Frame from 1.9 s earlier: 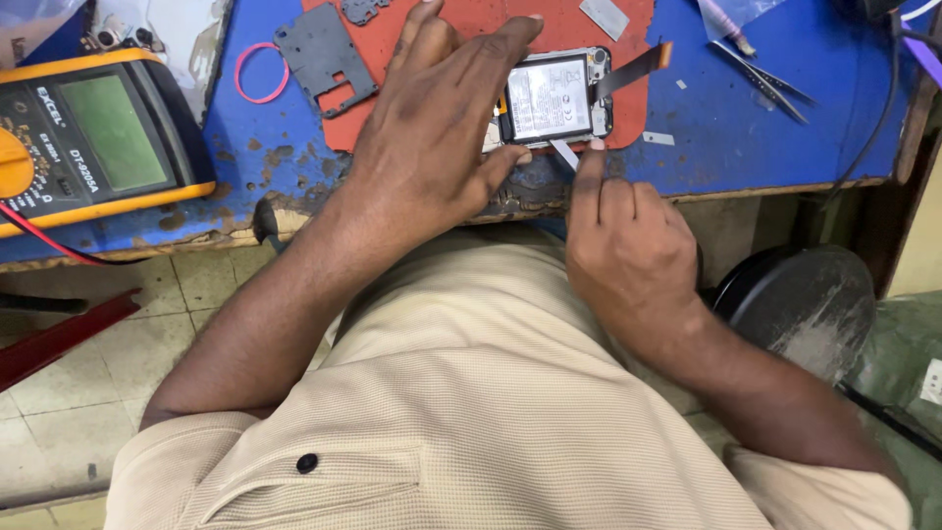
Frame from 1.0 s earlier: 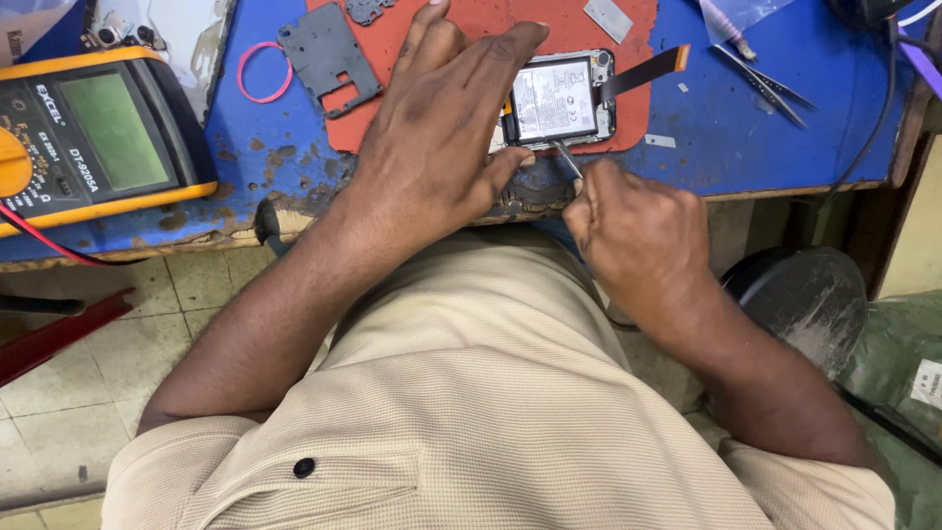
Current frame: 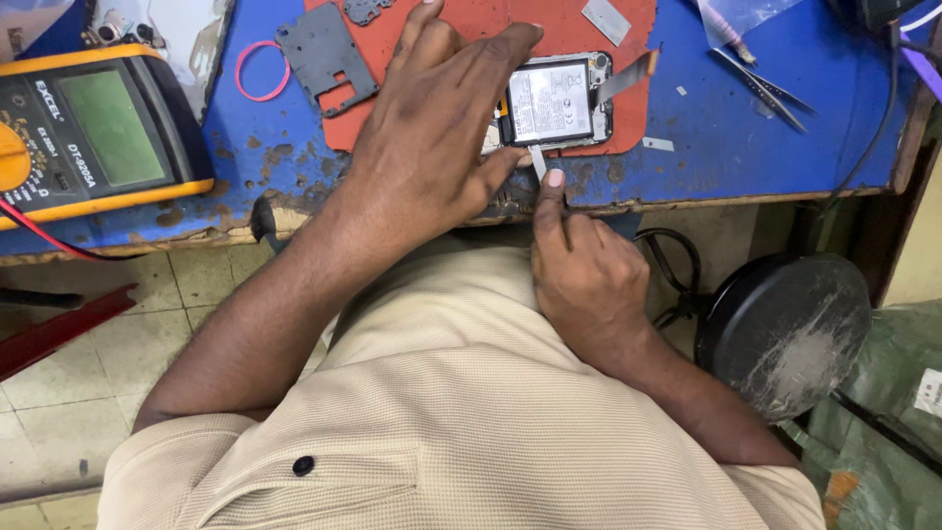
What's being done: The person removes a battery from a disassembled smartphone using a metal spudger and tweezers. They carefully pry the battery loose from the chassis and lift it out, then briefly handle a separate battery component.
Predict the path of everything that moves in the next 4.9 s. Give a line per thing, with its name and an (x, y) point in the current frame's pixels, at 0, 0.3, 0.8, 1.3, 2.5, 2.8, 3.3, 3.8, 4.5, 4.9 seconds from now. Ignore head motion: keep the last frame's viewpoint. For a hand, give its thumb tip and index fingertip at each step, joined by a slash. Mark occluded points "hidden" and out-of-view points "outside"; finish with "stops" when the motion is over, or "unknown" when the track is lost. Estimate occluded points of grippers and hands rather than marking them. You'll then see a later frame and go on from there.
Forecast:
flat-handled metal tweezers used as a spudger: (542, 169) (575, 164) (579, 150) (575, 145) (587, 170) (603, 171) (573, 156) (567, 156) (635, 191) outside
left hand: (511, 159)/(531, 23) (516, 162)/(524, 36) (518, 149)/(527, 53) (518, 128)/(528, 67) (513, 131)/(527, 67) (515, 137)/(525, 69) (510, 131)/(522, 73) (500, 139)/(519, 76) (511, 158)/(515, 79) (500, 155)/(500, 126)
right hand: (542, 229)/(549, 173) (580, 215)/(589, 158) (577, 206)/(593, 142) (576, 219)/(592, 136) (587, 196)/(600, 172) (603, 196)/(616, 176) (582, 195)/(585, 163) (576, 200)/(578, 162) (649, 220)/(645, 185) outside

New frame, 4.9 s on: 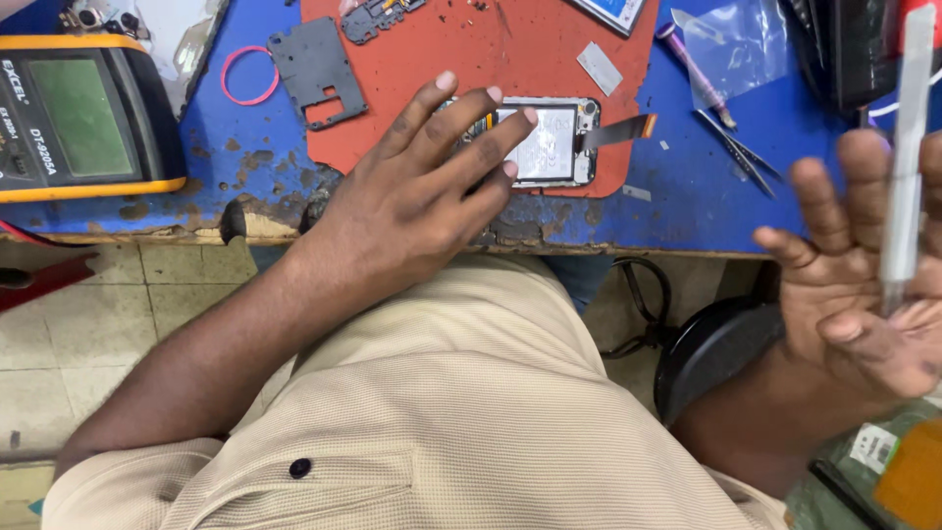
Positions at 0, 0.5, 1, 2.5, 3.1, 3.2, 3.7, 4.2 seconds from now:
flat-handled metal tweezers used as a spudger: (907, 162) (805, 16) outside (570, 1) outside outside (555, 40) (554, 54)
left hand: (491, 205)/(495, 177) (498, 201)/(498, 173) (494, 205)/(500, 171) (491, 218)/(498, 102) (490, 210)/(490, 108) (474, 205)/(479, 130) (481, 243)/(472, 137) (483, 262)/(480, 159)
right hand: (898, 260)/(903, 164) (782, 24)/outside (685, 19)/outside (560, 14)/outside (536, 3)/(536, 3) (532, 13)/(536, 17) (554, 41)/(545, 30) (542, 65)/(536, 54)

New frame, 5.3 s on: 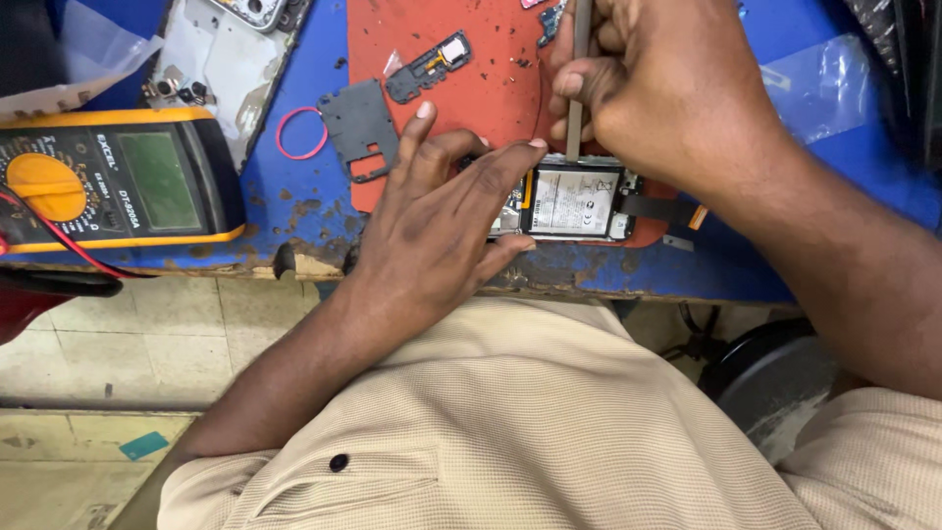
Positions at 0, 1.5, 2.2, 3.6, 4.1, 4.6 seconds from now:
flat-handled metal tweezers used as a spudger: (578, 66) (585, 65) (587, 75) (671, 34) (685, 299) (556, 275)
left hand: (522, 250)/(538, 144) (520, 244)/(534, 133) (519, 239)/(537, 132) (515, 238)/(533, 132) (513, 237)/(542, 155) (506, 238)/(533, 145)
right hand: (555, 69)/(565, 70) (584, 65)/(572, 86) (579, 59)/(577, 71) (671, 148)/(677, 149) (655, 295)/(685, 288) (544, 306)/(568, 311)

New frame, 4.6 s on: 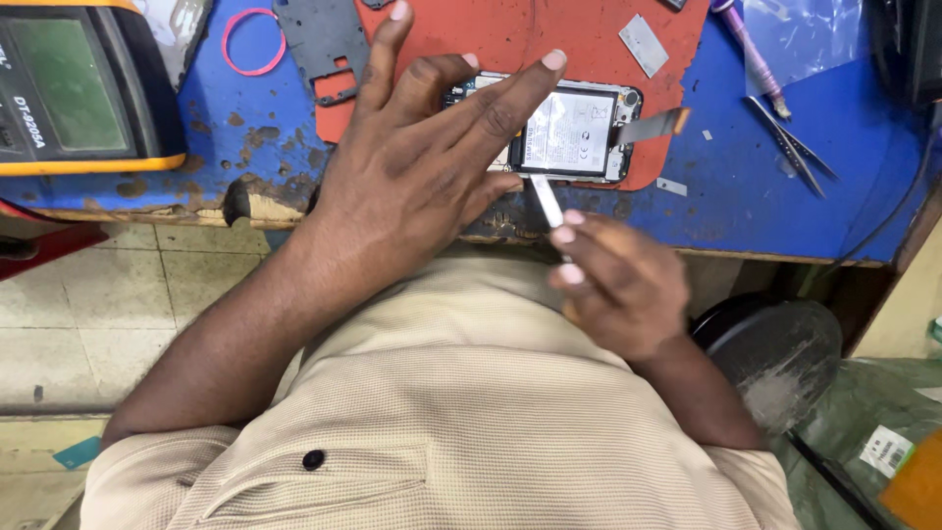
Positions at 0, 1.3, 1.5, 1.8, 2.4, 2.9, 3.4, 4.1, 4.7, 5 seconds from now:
flat-handled metal tweezers used as a spudger: (559, 228) (538, 190) (537, 190) (536, 186) (533, 187) (540, 189) (541, 186) (549, 189) stops
left hand: (503, 189)/(540, 65) (507, 189)/(512, 82) (509, 182)/(514, 82) (504, 183)/(510, 82) (509, 190)/(512, 105) (510, 189)/(510, 105) (511, 188)/(514, 102) (512, 186)/(512, 94) stops
right hand: (545, 264)/(573, 269) (509, 261)/(528, 224) (508, 265)/(520, 221) (511, 264)/(520, 221) (505, 262)/(517, 223) (525, 260)/(530, 220) (519, 260)/(528, 213) (523, 267)/(535, 213) (563, 255)/(557, 216) (538, 256)/(548, 214)

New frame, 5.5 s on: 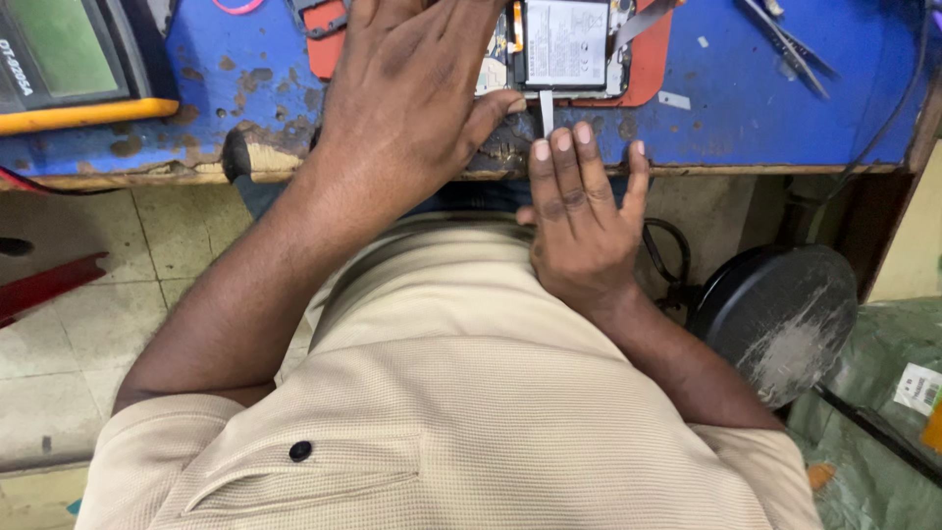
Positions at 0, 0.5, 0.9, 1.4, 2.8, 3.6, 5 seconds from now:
flat-handled metal tweezers used as a spudger: (548, 118) (542, 126) (554, 110) (554, 108) (566, 117) (558, 118) (569, 119)
right hand: (525, 203)/(540, 147) (540, 186)/(542, 147) (552, 171)/(553, 127) (558, 162)/(552, 121) (555, 127)/(577, 124) (557, 123)/(552, 158) (554, 132)/(577, 160)

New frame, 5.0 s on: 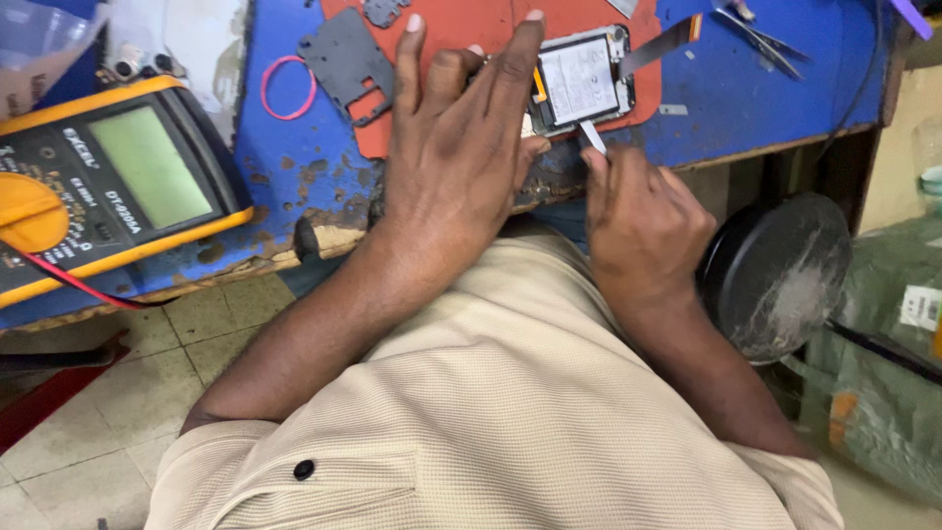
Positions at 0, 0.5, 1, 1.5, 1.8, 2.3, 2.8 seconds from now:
flat-handled metal tweezers used as a spudger: (595, 140) (590, 129) (597, 140) (745, 27) (754, 12) stops
left hand: (543, 148)/(524, 19) (539, 145)/(523, 20) (544, 146)/(530, 16) (542, 141)/(551, 3) (542, 143)/(537, 4) (537, 143)/outside (538, 143)/outside
right hand: (587, 155)/(610, 174) (593, 128)/(603, 153) (612, 147)/(617, 167) (796, 28)/outside (578, 154)/outside (578, 134)/outside (580, 126)/outside

